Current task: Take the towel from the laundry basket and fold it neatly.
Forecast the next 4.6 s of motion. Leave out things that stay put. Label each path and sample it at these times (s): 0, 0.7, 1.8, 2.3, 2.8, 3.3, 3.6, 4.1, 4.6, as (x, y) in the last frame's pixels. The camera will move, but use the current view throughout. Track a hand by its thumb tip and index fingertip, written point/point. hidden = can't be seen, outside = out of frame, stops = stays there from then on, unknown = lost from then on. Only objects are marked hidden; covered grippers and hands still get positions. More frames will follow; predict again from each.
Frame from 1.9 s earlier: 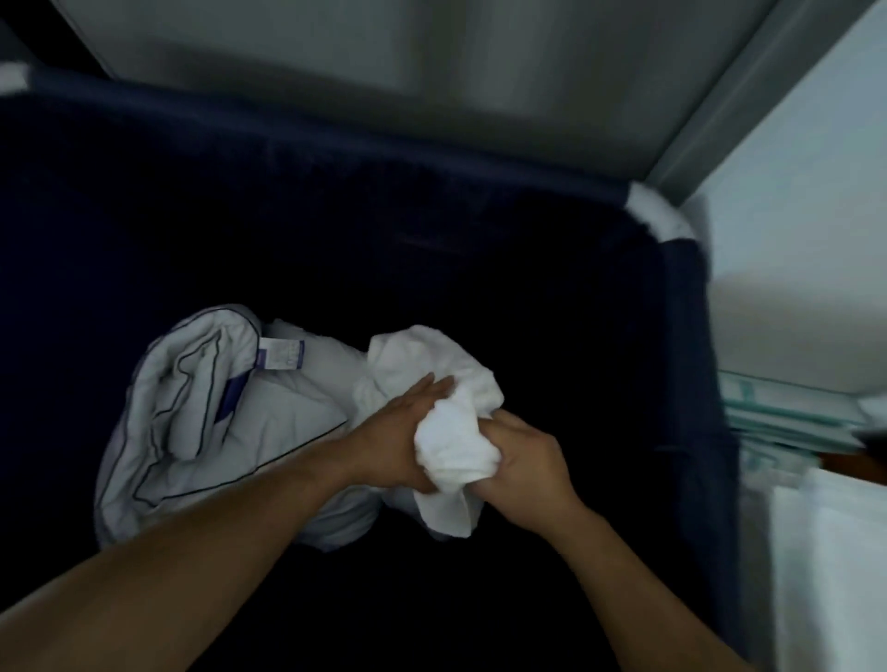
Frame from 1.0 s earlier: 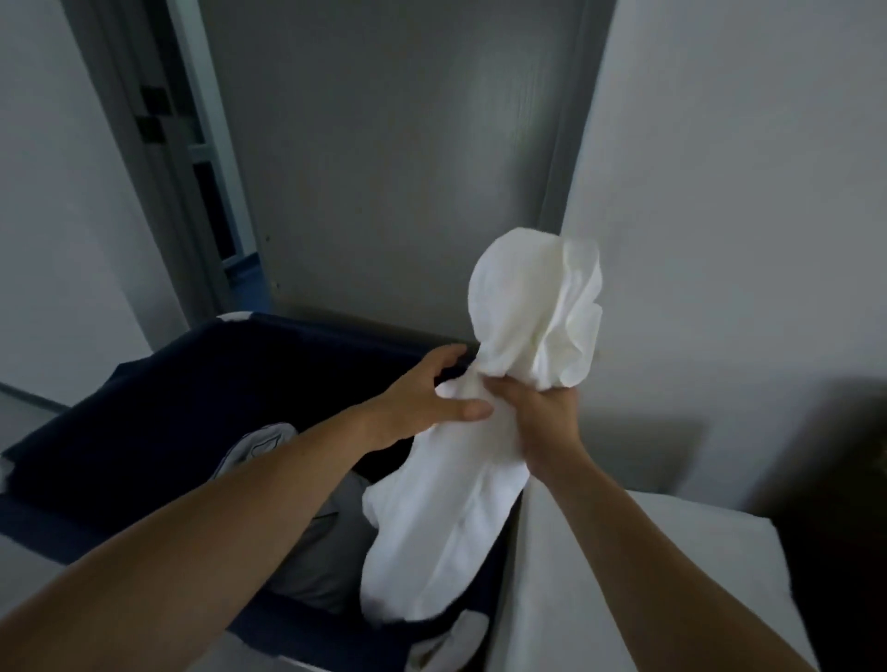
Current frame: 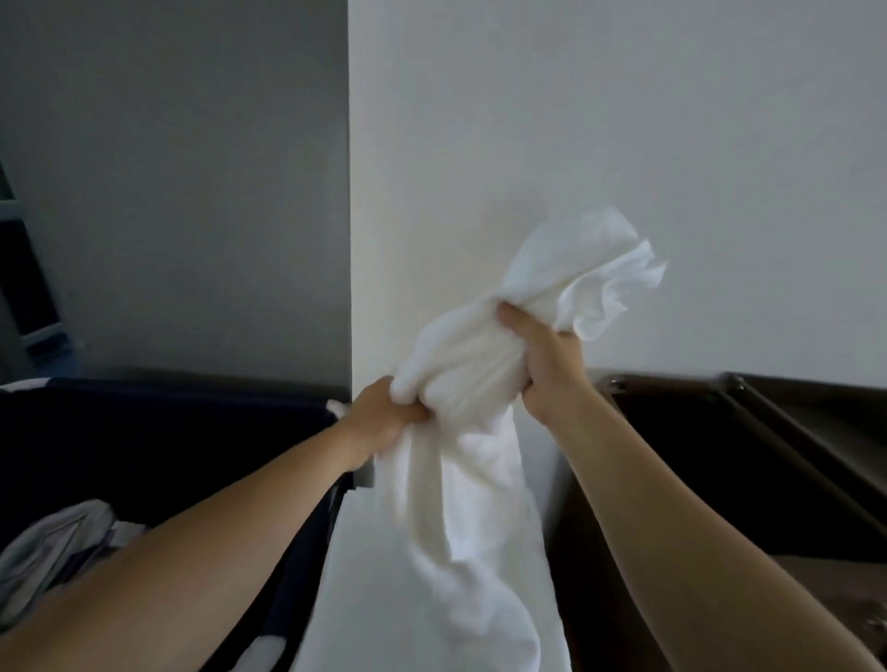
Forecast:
white towel: (471, 423) (437, 570) (423, 574) (414, 576) (398, 589) (407, 577) (397, 575) (421, 553) (418, 596)
left hand: (434, 414)/(423, 395) (427, 531)/(434, 432) (342, 626)/(340, 615) (378, 552)/(362, 560) (407, 505)/(402, 519) (291, 582)/(314, 488) (329, 489)/(333, 480) (404, 428)/(426, 408) (460, 460)/(460, 481)
right hand: (494, 318)/(508, 311) (470, 491)/(466, 496) (536, 570)/(541, 567) (523, 469)/(531, 465) (417, 534)/(416, 535) (476, 562)/(492, 562) (468, 538)/(472, 525) (477, 445)/(479, 443) (454, 523)/(455, 520)

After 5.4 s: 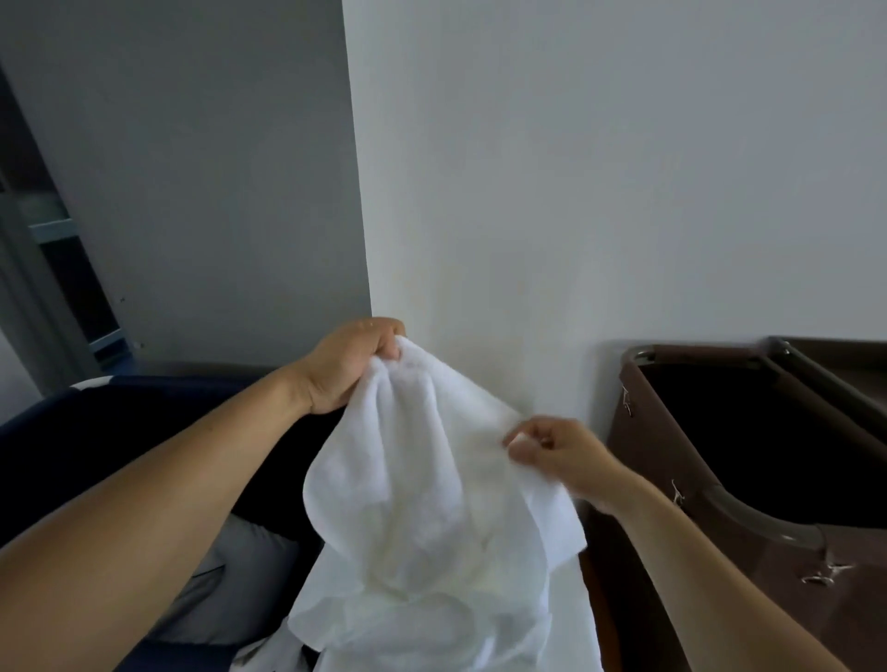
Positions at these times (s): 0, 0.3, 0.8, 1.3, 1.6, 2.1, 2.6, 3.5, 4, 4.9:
white towel: (437, 520) (452, 506) (454, 556) (442, 559) (444, 558) (417, 556) (387, 540) (458, 351) (465, 349) (479, 355)
left hand: (392, 354)/(372, 348) (415, 386)/(401, 382) (467, 434)/(482, 446) (469, 441)/(486, 449) (463, 439)/(496, 434) (436, 426)/(458, 449) (423, 402)/(447, 409) (449, 275)/(457, 304) (429, 282)/(425, 311) (399, 352)/(388, 374)
right hand: (510, 449)/(508, 450) (522, 349)/(527, 347) (506, 430)/(501, 426) (474, 436)/(474, 432) (467, 420)/(464, 417) (450, 412)/(447, 408) (431, 379)/(418, 391) (506, 46)/(485, 73) (524, 51)/(505, 74) (606, 25)/(581, 53)

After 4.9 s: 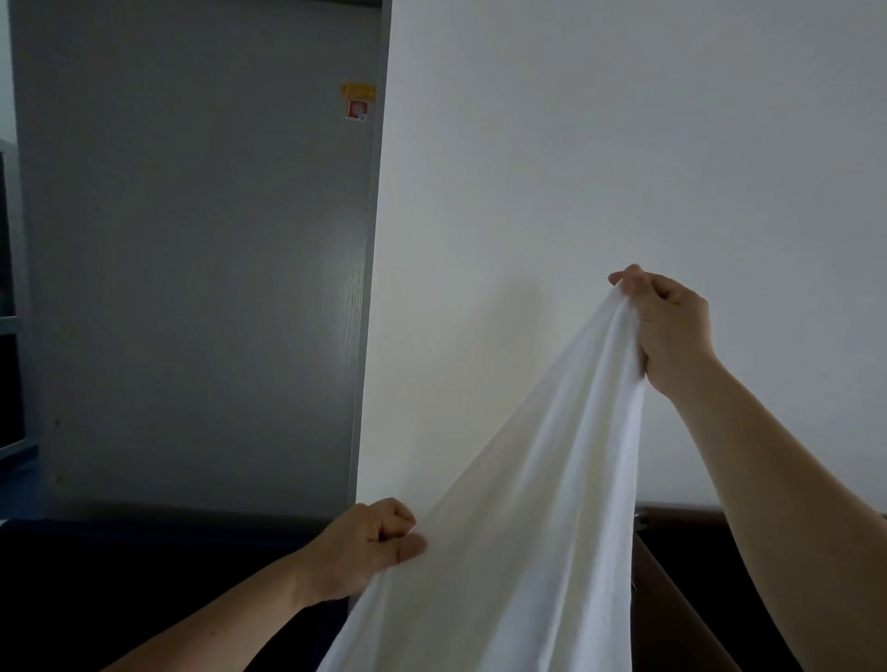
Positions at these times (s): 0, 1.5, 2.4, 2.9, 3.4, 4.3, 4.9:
white towel: (527, 554) (458, 625) (548, 582) (498, 520) (473, 618) outside (456, 575)
left hand: (427, 538)/(411, 565) (481, 475)/(485, 485) (393, 536)/(389, 546) (316, 330)/(317, 338) (348, 468)/(348, 473) (469, 553)/(472, 552) (453, 361)/(468, 369)
right hand: (629, 267)/(610, 282) (473, 488)/(464, 502) (611, 373)/(620, 395) (670, 319)/(654, 331) (587, 451)/(594, 489) (520, 538)/(496, 522) (475, 504)/(434, 454)

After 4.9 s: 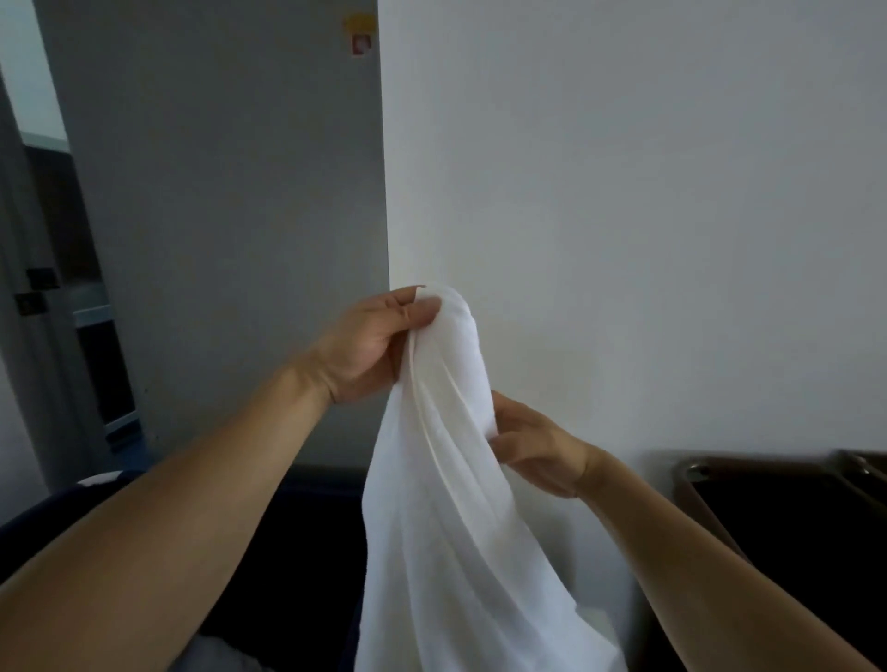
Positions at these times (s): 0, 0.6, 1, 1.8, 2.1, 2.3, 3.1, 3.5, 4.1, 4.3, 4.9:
white towel: (450, 527) (504, 501) (465, 574) (454, 619) (446, 604) (440, 533) outside (562, 363) outside outside (474, 358)
left hand: (437, 305)/(458, 313) (435, 270)/(419, 287) (390, 384)/(389, 390) (340, 412)/(338, 428) (315, 412)/(312, 426) (324, 340)/(321, 355) (376, 597)/(385, 604) (314, 115)/(313, 122) (252, 393)/(268, 396) outside (193, 121)/(197, 130)
right hand: (474, 455)/(434, 405) (511, 435)/(539, 404) (520, 576)/(537, 537) (533, 626)/(543, 611) (543, 540)/(563, 533) (593, 379)/(619, 390) outside outside/(879, 102) (841, 394)/(853, 429) outside outside

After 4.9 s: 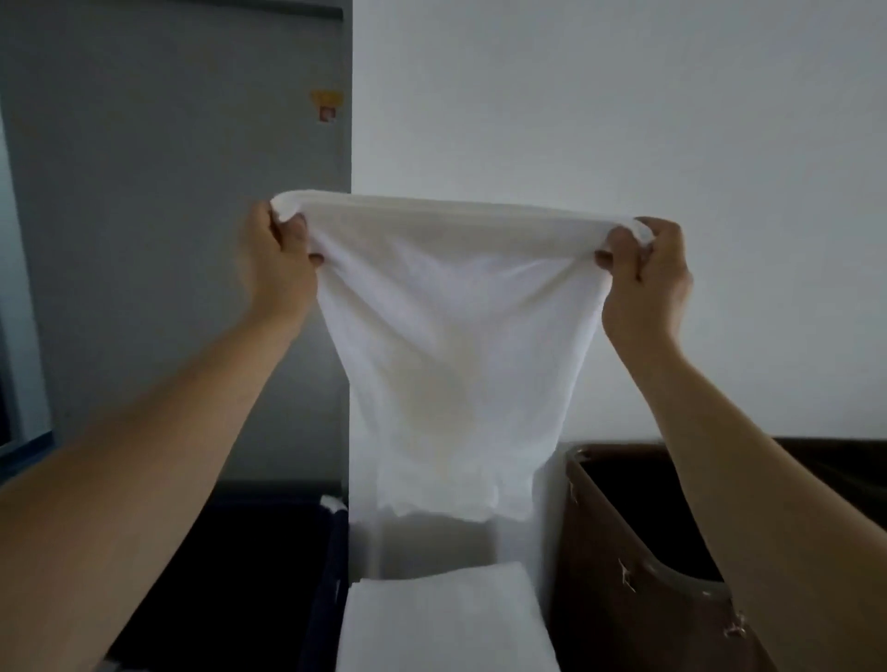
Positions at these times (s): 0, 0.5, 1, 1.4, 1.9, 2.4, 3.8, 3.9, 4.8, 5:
white towel: (455, 353) (427, 546) outside (448, 670) (450, 651) outside outside outside (444, 661) (445, 658)
left hand: (289, 212)/(289, 217) (259, 367)/(264, 370) (308, 517)/(306, 529) (353, 570)/(355, 579) (361, 574)/(359, 577) (351, 650)/(330, 655) outside outside outside outside
right hand: (628, 229)/(628, 230) (621, 364)/(624, 376) (583, 497)/(593, 516) (523, 558)/(531, 568) (522, 574)/(528, 586) (521, 642)/(542, 634) outside outside outside outside

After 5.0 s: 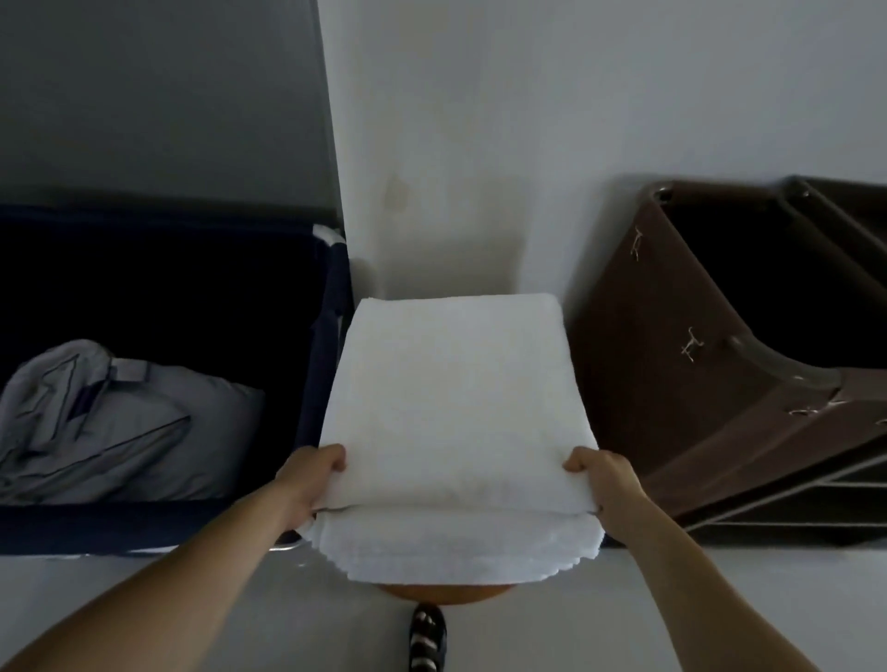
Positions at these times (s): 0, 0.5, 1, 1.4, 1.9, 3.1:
white towel: (457, 405) (462, 418) (459, 416) (461, 419) (467, 406) (485, 403)
stack of folded white towels: (455, 547) (455, 547) (455, 547) (460, 553) (468, 517) (480, 514)
left hand: (345, 467)/(343, 471) (350, 495)/(351, 496) (369, 487)/(363, 496) (368, 482)/(371, 492) (368, 441)/(380, 470) (360, 458)/(377, 471)
right hand: (562, 469)/(565, 467) (571, 489)/(586, 487) (558, 483)/(572, 483) (544, 475)/(539, 508) (554, 442)/(548, 455) (581, 452)/(578, 461)

